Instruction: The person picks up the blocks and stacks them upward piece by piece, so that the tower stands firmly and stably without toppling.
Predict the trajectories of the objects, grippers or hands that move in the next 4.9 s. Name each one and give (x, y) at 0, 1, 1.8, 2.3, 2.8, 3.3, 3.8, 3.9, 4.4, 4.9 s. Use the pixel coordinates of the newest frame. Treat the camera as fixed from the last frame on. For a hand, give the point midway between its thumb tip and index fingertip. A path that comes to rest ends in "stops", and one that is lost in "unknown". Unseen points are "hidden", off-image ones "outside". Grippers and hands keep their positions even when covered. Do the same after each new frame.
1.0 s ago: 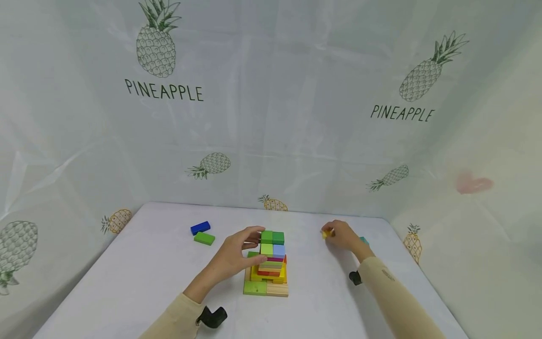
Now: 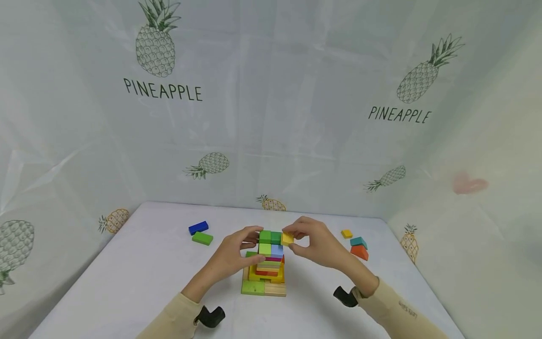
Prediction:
small yellow square block: (287, 239) (272, 247) (265, 246) stops
small golden yellow square block: (346, 234) (346, 234) (346, 234) (346, 234) (346, 234) (345, 234) (336, 237) (333, 239) (317, 242) (296, 239)
right hand: (288, 244) (275, 257) (268, 255) (288, 243) (345, 236) (347, 240) (340, 243) (337, 244) (319, 247) (297, 246)

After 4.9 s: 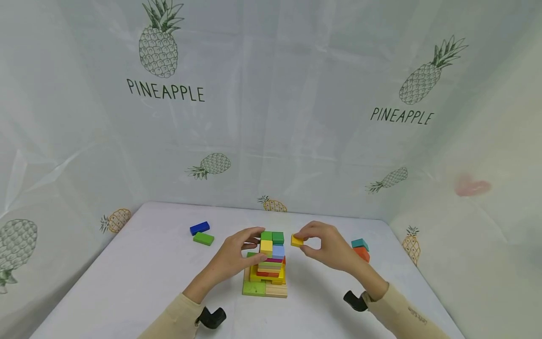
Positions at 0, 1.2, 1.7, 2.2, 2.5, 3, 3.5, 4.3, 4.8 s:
small golden yellow square block: (297, 240) (278, 247) stops
right hand: (299, 247) (279, 251) (278, 250) (278, 248) (279, 248) (278, 248) (278, 248) (279, 244) (282, 245)

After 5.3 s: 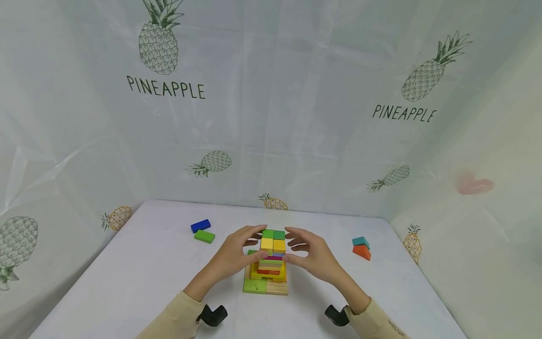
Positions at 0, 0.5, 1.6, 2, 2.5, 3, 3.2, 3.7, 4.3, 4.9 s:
light green rectangular block: (204, 236) (204, 236) (204, 236) (204, 236) (204, 236) (204, 236) (205, 237) (210, 235) (252, 224) (274, 231)

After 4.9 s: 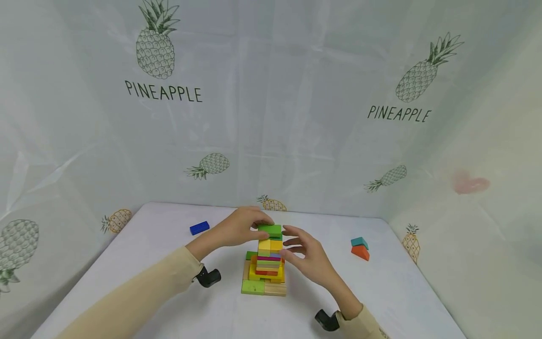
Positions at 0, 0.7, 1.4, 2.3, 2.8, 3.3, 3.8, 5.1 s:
dark blue rectangular block: (199, 228) (199, 228) hidden (201, 226) (214, 223) (253, 221) (269, 238) (271, 242)
left hand: (272, 235) (274, 237) (230, 215) (199, 231) (212, 226) (251, 226) (268, 243) (268, 238)

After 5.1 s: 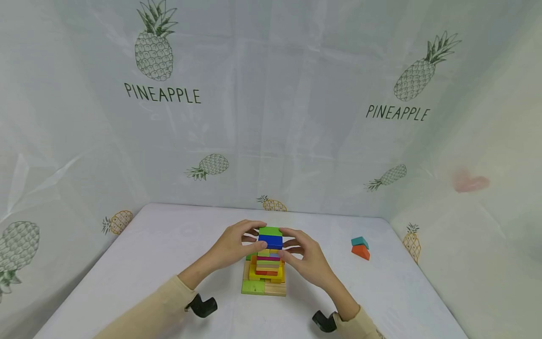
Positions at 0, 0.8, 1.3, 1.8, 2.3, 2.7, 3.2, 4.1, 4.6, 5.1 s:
orange triangular block: (361, 252) (361, 252) (358, 250) (350, 248) (304, 226) (274, 226) (270, 227) stops
right hand: (279, 244) (352, 246) (363, 254) (356, 253) (310, 231) (278, 230) (271, 230) (342, 231) (365, 243) (367, 247)

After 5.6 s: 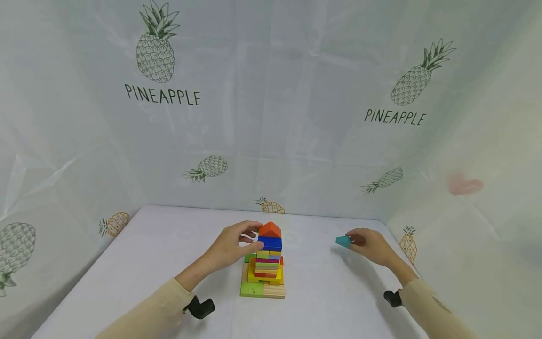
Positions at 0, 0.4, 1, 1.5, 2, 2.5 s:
teal triangular block: (344, 242) (318, 236) (285, 238) (273, 240) stops
right hand: (351, 245) (326, 240) (290, 242) (279, 244) (277, 238) unknown

